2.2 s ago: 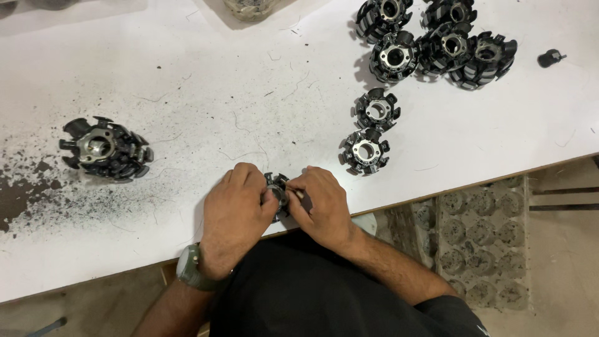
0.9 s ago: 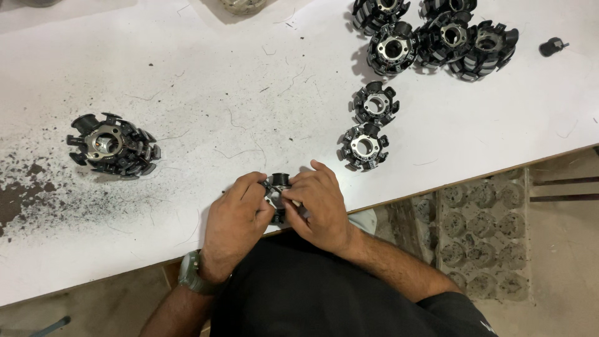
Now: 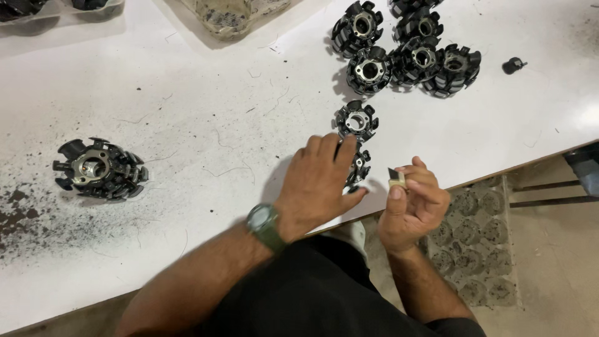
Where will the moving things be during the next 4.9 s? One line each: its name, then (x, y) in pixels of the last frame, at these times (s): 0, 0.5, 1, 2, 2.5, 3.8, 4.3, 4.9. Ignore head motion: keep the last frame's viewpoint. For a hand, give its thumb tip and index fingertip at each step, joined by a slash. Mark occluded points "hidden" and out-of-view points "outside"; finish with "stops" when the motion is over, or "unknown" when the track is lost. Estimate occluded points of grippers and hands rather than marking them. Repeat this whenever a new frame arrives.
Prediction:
small scraper blade with taped handle: (397, 178) (406, 177) (411, 166) (314, 182) (313, 184) (288, 200) (286, 209) (283, 210)
black stator core with metal hub: (345, 162) (368, 120) (441, 97) stops
black stator core with metal hub: (354, 170) (376, 127) hidden hidden hidden hidden hidden hidden
black stator core with metal hub: (92, 168) (92, 168) (92, 168) (157, 183) (176, 187) (260, 207) stops
black stator core with metal hub: (116, 176) (116, 176) (116, 176) (171, 192) (160, 199) stops
left hand: (361, 197)/(345, 144) (382, 149)/(384, 92) (398, 158)/(395, 104) (153, 179)/(138, 134) (205, 210)/(177, 155) (239, 223)/(232, 221) (266, 210)/(259, 200) (269, 213)/(265, 206)
right hand: (396, 188)/(410, 185) (409, 188)/(422, 185) (413, 171)/(424, 166) (316, 188)/(317, 179) (316, 190)/(318, 181) (283, 203)/(285, 197) (282, 210)/(283, 203) (278, 212)/(278, 203)

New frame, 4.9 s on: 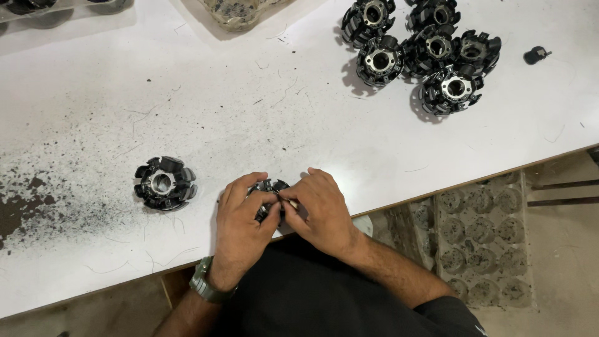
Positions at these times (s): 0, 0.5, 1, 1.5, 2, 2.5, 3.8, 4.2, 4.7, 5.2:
small scraper blade with taped handle: (290, 202) (292, 203) (295, 203) (306, 195) (299, 195) (295, 195) hidden (348, 155) (304, 202) (293, 205)
black stator core with metal hub: (271, 201) (273, 200) (275, 199) (272, 203) (272, 198) (272, 203) (288, 201) (335, 144) stops
black stator core with metal hub: (162, 183) (162, 183) (162, 183) (162, 183) (162, 183) (162, 183) (162, 183) (198, 181) (270, 202) (269, 200)
left hand: (277, 206)/(272, 198) (275, 201)/(270, 198) (277, 201)/(272, 199) (259, 194)/(251, 190) (270, 193)/(261, 189) (265, 202)/(264, 191) (247, 202)/(235, 189) (237, 201)/(188, 142) (276, 209)/(267, 189) (274, 205)/(271, 197)
right hand: (285, 205)/(286, 195) (287, 206)/(288, 197) (288, 206)/(289, 197) (298, 196)/(301, 187) (291, 196)/(294, 189) (288, 196)/(292, 191) (296, 201)/(297, 192) (341, 159)/(345, 154) (297, 205)/(300, 197) (288, 206)/(289, 196)

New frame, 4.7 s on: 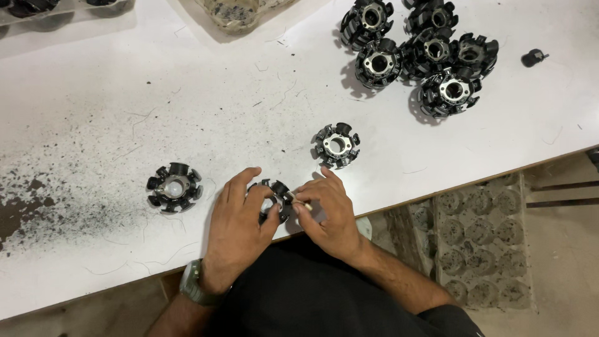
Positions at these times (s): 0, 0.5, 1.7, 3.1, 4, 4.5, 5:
small scraper blade with taped handle: (303, 204) (292, 207) hidden (296, 203) (292, 215) stops
left hand: (276, 211)/(266, 191) (274, 206)/(270, 198) (269, 200)/(264, 198) (266, 201)/(265, 191) stops
right hand: (296, 206)/(299, 199) (287, 207)/(288, 198) (282, 206)/(280, 194) (287, 204)/(290, 198) (286, 217)/(288, 209) stops

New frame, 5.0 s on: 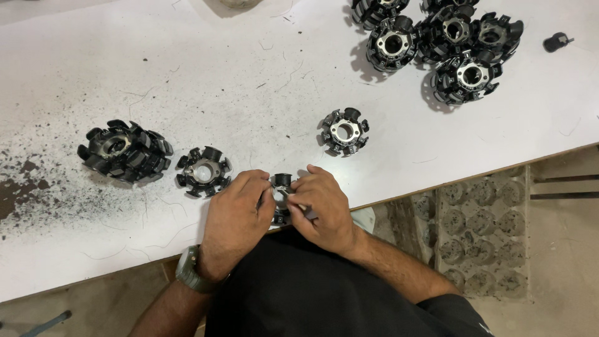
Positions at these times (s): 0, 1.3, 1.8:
small scraper blade with taped handle: (296, 203) (287, 193) hidden
black stator core with metal hub: (279, 198) (282, 200) (317, 174)
left hand: (269, 191)/(265, 185) (271, 197)/(268, 190) (236, 184)/(198, 145)
right hand: (288, 205)/(290, 198) (286, 202)/(289, 195) (321, 176)/(324, 171)

